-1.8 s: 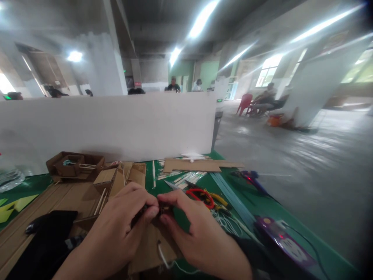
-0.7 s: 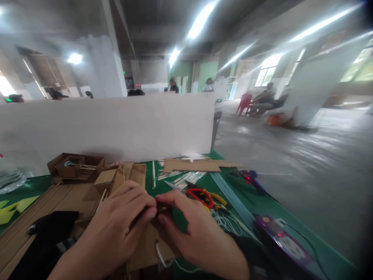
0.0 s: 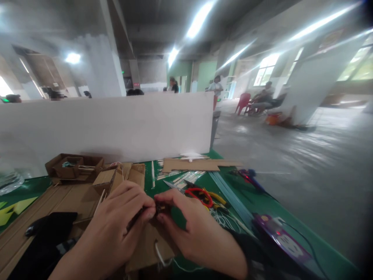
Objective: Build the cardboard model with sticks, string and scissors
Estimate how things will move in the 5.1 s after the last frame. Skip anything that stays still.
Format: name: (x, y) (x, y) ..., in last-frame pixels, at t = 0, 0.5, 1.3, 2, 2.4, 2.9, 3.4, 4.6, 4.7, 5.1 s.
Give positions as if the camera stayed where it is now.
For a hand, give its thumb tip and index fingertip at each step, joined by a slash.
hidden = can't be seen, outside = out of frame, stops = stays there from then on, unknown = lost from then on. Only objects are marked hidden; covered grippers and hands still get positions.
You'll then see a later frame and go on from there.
short wooden stick: (159, 205) (159, 204) (156, 206) (149, 208) (153, 209) (152, 209) (154, 207) (153, 206) (151, 208) (154, 207)
left hand: (152, 207)/(152, 216) (153, 203)/(153, 211) (151, 206)/(152, 209) (148, 208)/(149, 211) (148, 208)/(151, 210) (148, 208)/(150, 211) (147, 208)/(149, 211) (151, 206)/(153, 208) (150, 207)/(151, 206) (152, 207)/(154, 204)
right hand: (163, 216)/(154, 204) (163, 211)/(154, 201) (163, 214)/(153, 201) (165, 212)/(156, 194) (160, 194)/(160, 202) (160, 192)/(163, 205) (160, 191)/(162, 204) (161, 192)/(161, 203) (162, 194)/(164, 200) (171, 206)/(172, 207)

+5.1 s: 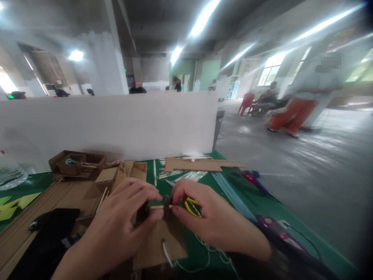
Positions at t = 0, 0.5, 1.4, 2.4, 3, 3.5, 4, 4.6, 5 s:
cardboard house model with two roof tabs: (159, 247) (157, 247) (158, 246) (157, 245) (154, 243) (154, 202) (162, 190) stops
short wooden stick: (159, 207) (166, 206) (168, 206) (170, 205) (182, 203) (197, 216) (191, 228) (188, 232) (190, 233)
left hand: (156, 207)/(158, 204) (150, 207)/(152, 206) (156, 207)/(150, 210) (156, 202)/(153, 202) (155, 201)/(155, 206) (151, 177)/(150, 176) unknown
right hand: (175, 207)/(177, 208) (182, 206)/(182, 206) (185, 207)/(184, 206) (177, 209)/(179, 206) (188, 203)/(194, 206) (198, 217)/(203, 222) (195, 227)/(196, 232) (192, 233)/(189, 234) (194, 233)/(191, 234)

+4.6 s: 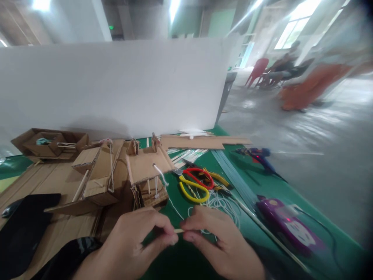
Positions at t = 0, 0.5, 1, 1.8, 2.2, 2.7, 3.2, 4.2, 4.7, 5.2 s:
cardboard house model with two roof tabs: (150, 174) (150, 174) (150, 174) (148, 178) (160, 176) (168, 176) (171, 176) (168, 177) stops
short wooden stick: (180, 231) (182, 234) outside (181, 199) (180, 199) (167, 217) (168, 215) (169, 237) (163, 242) (162, 240)
left hand: (172, 234)/(170, 237) (173, 238)/(174, 240) outside (143, 207)/(136, 186) (148, 217)/(140, 191) (150, 230)/(149, 201) (151, 223)/(154, 202) (152, 245)/(155, 238) (159, 246)/(159, 246) (158, 245)/(155, 245)
right hand: (185, 233)/(181, 234) (187, 235)/(183, 236) outside (183, 198)/(184, 205) (181, 197)/(183, 201) (170, 214)/(169, 214) (171, 213)/(170, 213) (172, 235)/(171, 238) (166, 241)/(162, 239) (168, 236)/(163, 236)

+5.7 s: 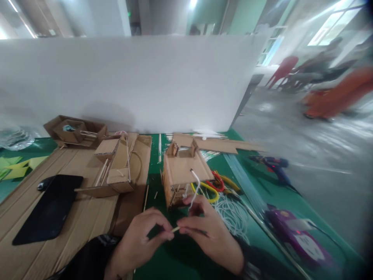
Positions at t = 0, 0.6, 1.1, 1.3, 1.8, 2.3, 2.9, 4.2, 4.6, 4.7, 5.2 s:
short wooden stick: (176, 229) (175, 228) (176, 229) (175, 230) (176, 231) (176, 238) (177, 243) (175, 242) stops
left hand: (172, 233)/(168, 234) (173, 231)/(169, 233) (171, 232)/(171, 234) (170, 233)/(169, 236) (170, 234)/(171, 237) (171, 243)/(172, 239) (172, 249)/(169, 255) (168, 244)/(170, 248) (165, 242)/(169, 248) (164, 241)/(168, 246) (166, 237)/(169, 242)
right hand: (181, 227)/(176, 227) (181, 225)/(177, 227) (181, 226)/(177, 227) (180, 228)/(177, 229) (182, 228)/(178, 230) (181, 233)/(177, 235) (180, 237)/(177, 241) (184, 235)/(178, 241) (183, 237)/(179, 240) (185, 235)/(179, 238) (183, 238)/(180, 242)

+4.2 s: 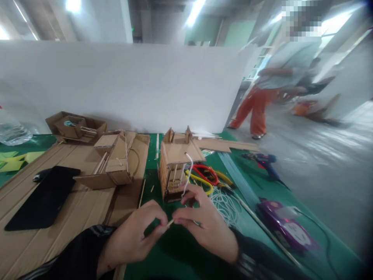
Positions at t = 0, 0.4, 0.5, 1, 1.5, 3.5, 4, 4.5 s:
cardboard house model with two roof tabs: (178, 166) (178, 166) (178, 166) (178, 166) (178, 166) (178, 166) (176, 166) (167, 177)
left hand: (163, 225)/(166, 229) (160, 223)/(164, 227) (159, 222)/(163, 226) (162, 220)/(165, 223) (158, 218)/(161, 222) (161, 214)/(163, 212) (169, 181)/(157, 156) (155, 183)/(159, 177)

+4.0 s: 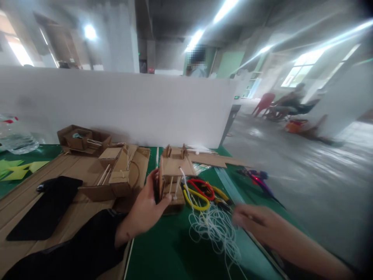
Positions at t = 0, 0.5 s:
cardboard house model with two roof tabs: (174, 179) (165, 189)
left hand: (167, 193)/(157, 169) (154, 195)/(158, 190)
right hand: (233, 211)/(239, 225) (203, 187)/(202, 192)

